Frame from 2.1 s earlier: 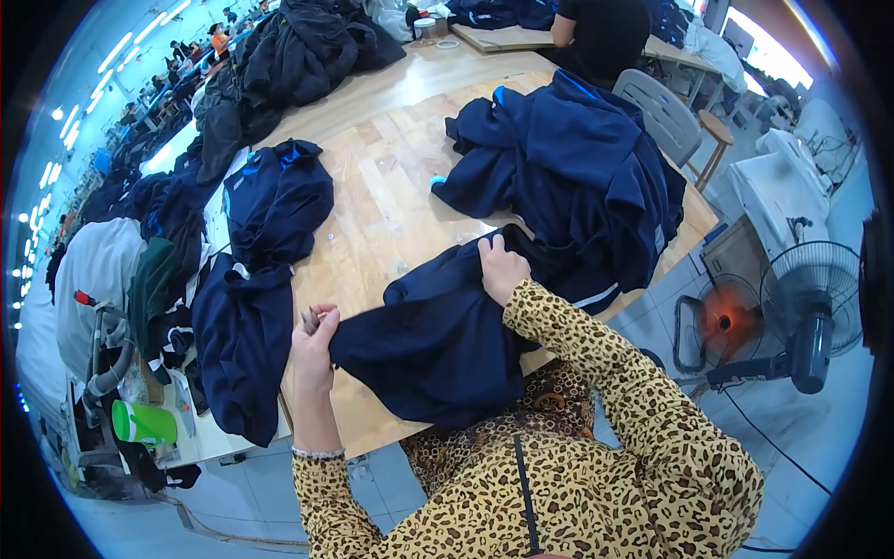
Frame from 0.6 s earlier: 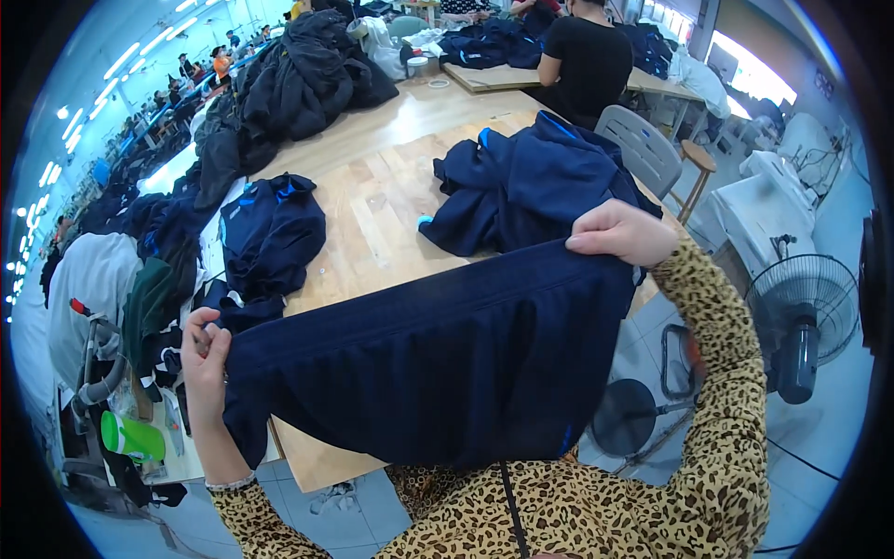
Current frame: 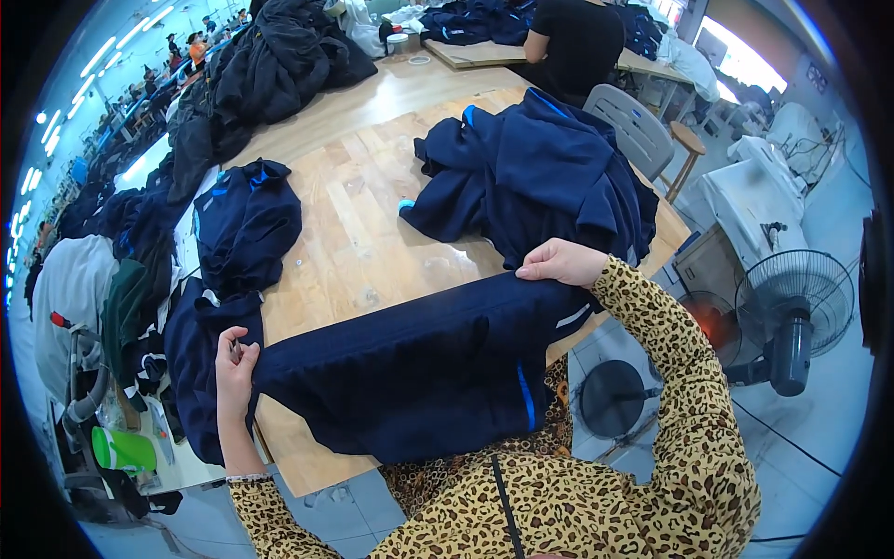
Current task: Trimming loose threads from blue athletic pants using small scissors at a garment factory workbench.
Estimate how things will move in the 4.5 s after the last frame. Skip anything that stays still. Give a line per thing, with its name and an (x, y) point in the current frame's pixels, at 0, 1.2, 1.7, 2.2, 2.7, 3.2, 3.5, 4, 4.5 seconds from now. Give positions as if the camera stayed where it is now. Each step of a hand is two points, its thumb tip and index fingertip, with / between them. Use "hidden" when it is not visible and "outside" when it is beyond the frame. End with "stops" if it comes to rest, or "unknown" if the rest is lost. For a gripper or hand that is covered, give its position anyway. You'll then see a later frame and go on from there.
navy pants with bright blue stripes: (419, 370) (412, 373) (393, 381) (393, 381) (400, 376) (381, 378) (379, 379) (377, 356) (372, 380)
small thread scissors: (235, 349) hidden (244, 375) hidden hidden hidden hidden (231, 372) hidden
left hand: (256, 343)/(247, 332) (379, 286)/(377, 286) (257, 362)/(259, 370) (261, 380)/(261, 381) (374, 403)/(367, 388) (306, 342)/(304, 342) (305, 341)/(304, 339) (237, 352)/(237, 343) (305, 423)/(302, 419)
right hand: (520, 272)/(522, 287) (526, 405)/(536, 398) (531, 350)/(534, 341) (519, 344)/(515, 346) (538, 332)/(528, 336) (497, 302)/(497, 296) (479, 366)/(486, 372) (505, 327)/(494, 321) (492, 370)/(488, 361)

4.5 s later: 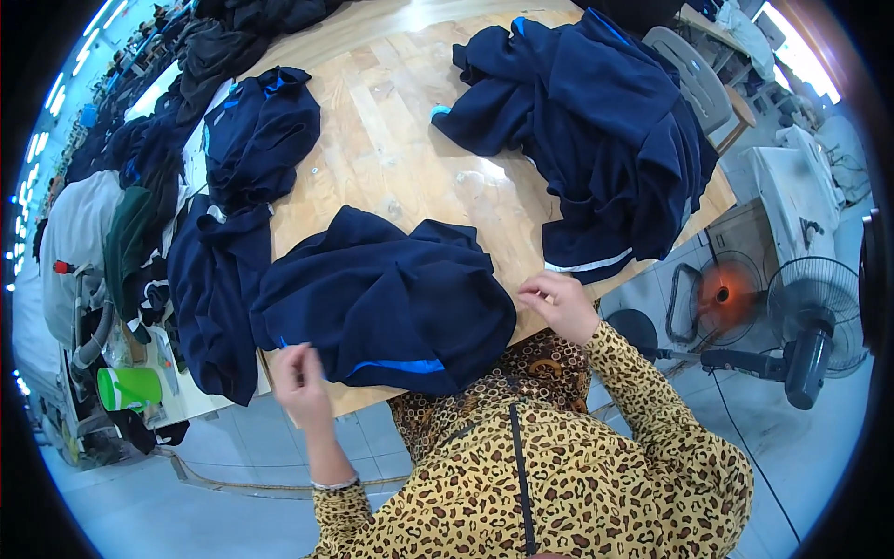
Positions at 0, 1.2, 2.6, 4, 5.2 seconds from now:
navy pants with bright blue stripes: (388, 305) (390, 310) (438, 275) (395, 336) hidden
left hand: (311, 351)/(308, 347) (414, 430)/(415, 424) (282, 312)/(285, 321) (245, 428)/(225, 374) (306, 196)/(298, 182)
right hand: (523, 306)/(520, 295) (524, 262)/(506, 263) (624, 271)/(618, 269) (465, 231)/(472, 231) (633, 114)/(642, 97)

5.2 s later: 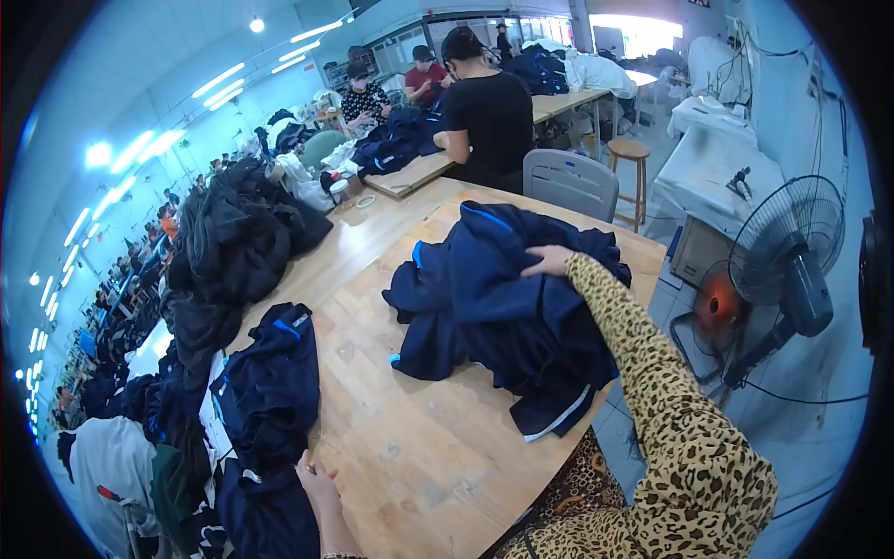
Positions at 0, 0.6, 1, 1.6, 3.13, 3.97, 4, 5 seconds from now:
navy pants with light turquoise stripes: (430, 347) (416, 361) (404, 414) (372, 427) outside (385, 524) (385, 521) (393, 523)
small thread scissors: hidden hidden (354, 493) hidden hidden hidden hidden outside
navy garment with blue stripe and grey logo: (510, 286) (490, 310) (480, 318) (490, 314) (460, 336) stops
left hand: (317, 462)/(306, 452) (411, 384)/(406, 384) (358, 476)/(358, 477) (227, 455)/(236, 447) unknown
right hand: (520, 276)/(523, 248) (517, 324)/(511, 286) (518, 349)/(512, 300) (536, 367)/(515, 348) (418, 484)/(417, 486) (494, 461)/(487, 441) (493, 456)/(486, 436) (456, 531)/(453, 526)

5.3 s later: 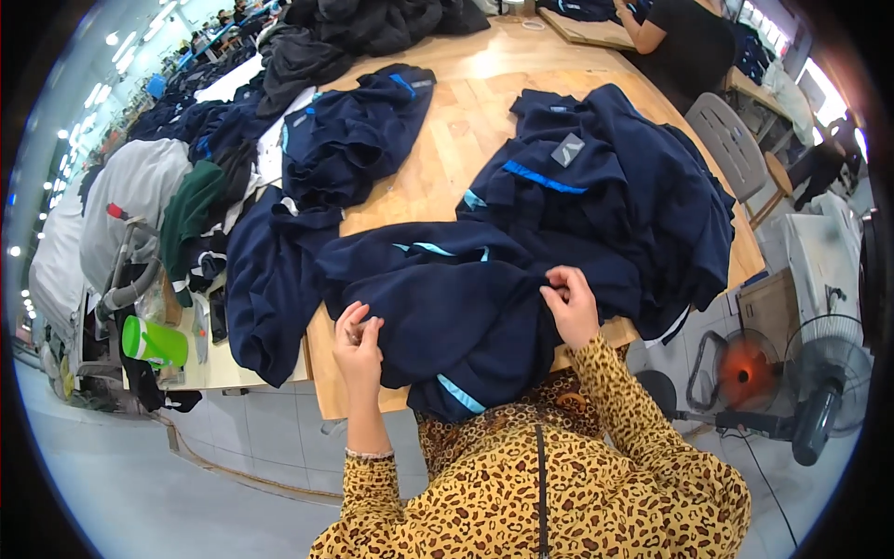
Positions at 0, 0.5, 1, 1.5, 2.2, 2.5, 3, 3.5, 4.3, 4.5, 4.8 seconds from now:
navy pants with light turquoise stripes: (454, 307) (459, 312) (457, 303) (454, 298) (478, 294) (475, 299) (462, 301) (452, 298) (466, 298) stops
small thread scissors: (355, 335) (351, 363) (349, 387) (371, 381) (347, 372) (364, 370) (398, 366) (437, 361) (410, 356) hidden hidden
left hand: (372, 319)/(364, 307) (360, 340)/(357, 341) (367, 368)/(356, 368) (358, 332)/(362, 333) (347, 340)/(344, 337) (390, 351)/(386, 345) (509, 333)/(508, 331) (437, 319)/(438, 311) (402, 307)/(403, 304) (398, 300)/(400, 299) (436, 309)/(435, 310)
right hand: (547, 286)/(553, 279) (551, 316)/(559, 313) (572, 351)/(568, 350) (629, 279)/(627, 283) (607, 315)/(621, 305) (603, 316)/(596, 311) (556, 325)/(574, 279) (528, 328)/(539, 308) (595, 286)/(568, 287) (601, 279)/(581, 276) (581, 301)/(582, 281)

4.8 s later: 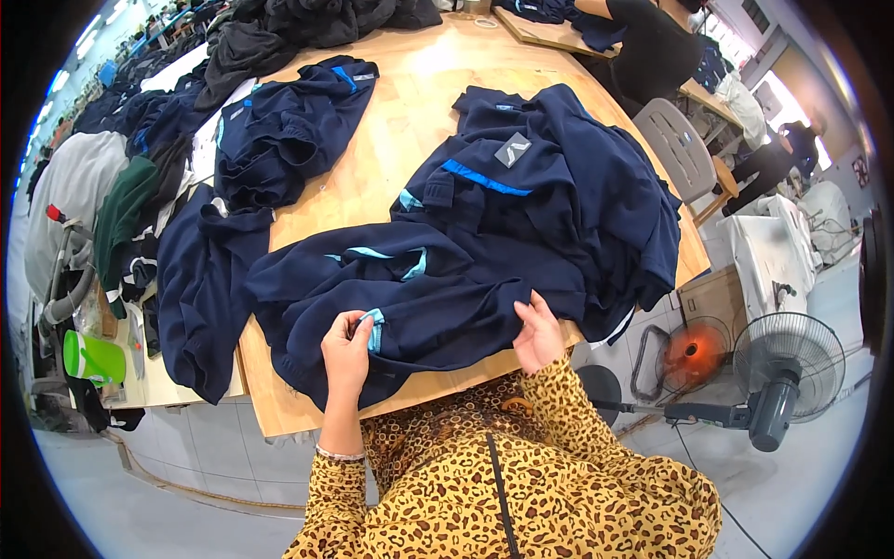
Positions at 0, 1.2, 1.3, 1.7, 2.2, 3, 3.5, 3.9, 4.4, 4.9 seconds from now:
small thread scissors: hidden hidden hidden hidden hidden (455, 368) (461, 358) (465, 350) (472, 339) (484, 344)
left hand: (369, 317)/(368, 318) (472, 372)/(465, 360) (470, 355)/(464, 342) (472, 332)/(468, 328) (474, 340)/(473, 342) (478, 366)/(470, 351) (476, 333)/(475, 335) (486, 337)/(481, 334) (471, 356)/(468, 321) (483, 360)/(478, 333)
right hand: (520, 304)/(520, 284) (501, 326)/(506, 294) (498, 329)/(500, 299) (494, 341)/(499, 304) (503, 335)/(510, 301) (502, 337)/(509, 306) (492, 344)/(521, 304) (485, 347)/(480, 333) (506, 324)/(497, 322) (503, 330)/(498, 328)

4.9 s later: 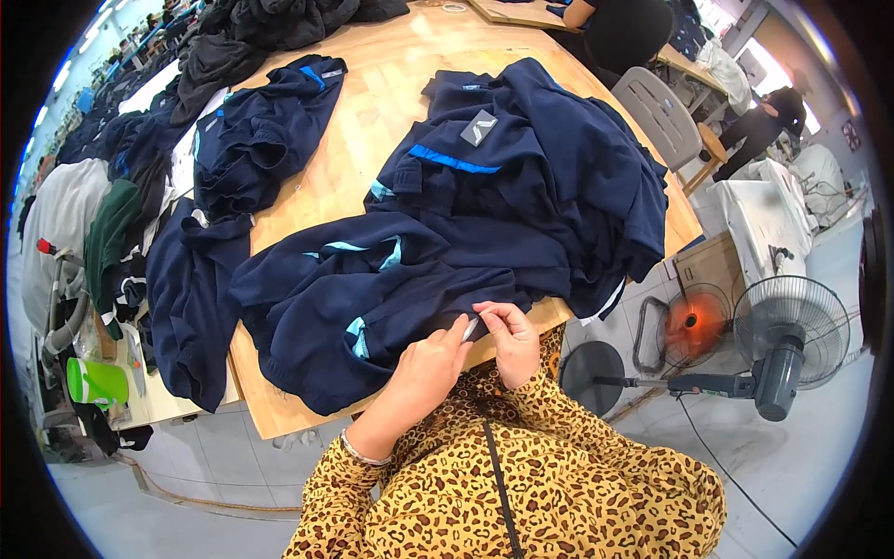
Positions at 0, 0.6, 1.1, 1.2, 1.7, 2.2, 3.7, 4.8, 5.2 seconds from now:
small thread scissors: (468, 330) (426, 326) (436, 333) (438, 334) (447, 341) hidden (469, 332) (435, 341) hidden
left hand: (468, 346)/(461, 319) (445, 333)/(435, 309) (461, 318)/(456, 316) (464, 324)/(457, 315) (469, 339)/(461, 324) (462, 326)/(458, 327) (470, 343)/(459, 327) (467, 344)/(455, 330) (463, 333)/(453, 326)
right hand: (487, 314)/(482, 312) (497, 314)/(501, 298) (491, 322)/(495, 300) (491, 322)/(495, 300) (492, 324)/(498, 302) (476, 334)/(467, 321) (492, 317)/(488, 316) (501, 322)/(522, 298) (489, 330)/(488, 304)

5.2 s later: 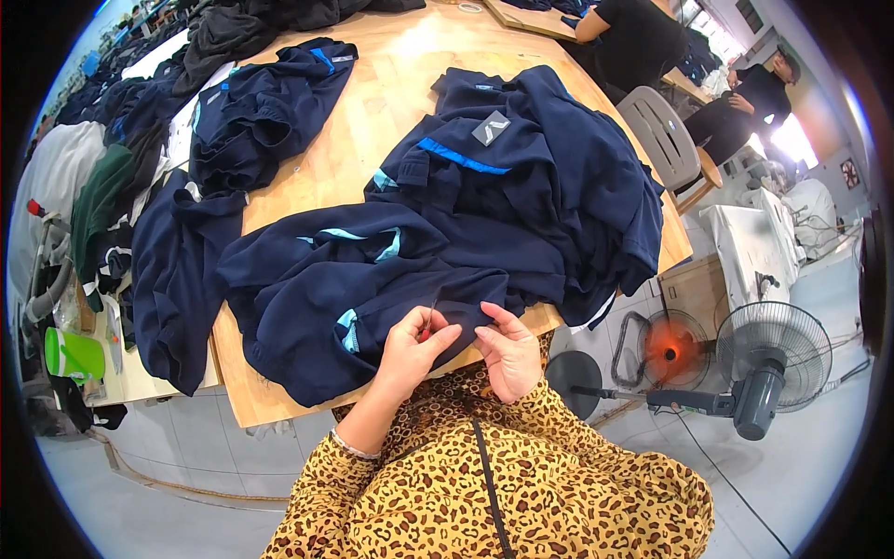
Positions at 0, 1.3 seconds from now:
left hand: (456, 332)/(446, 324) (441, 346)/(442, 338)

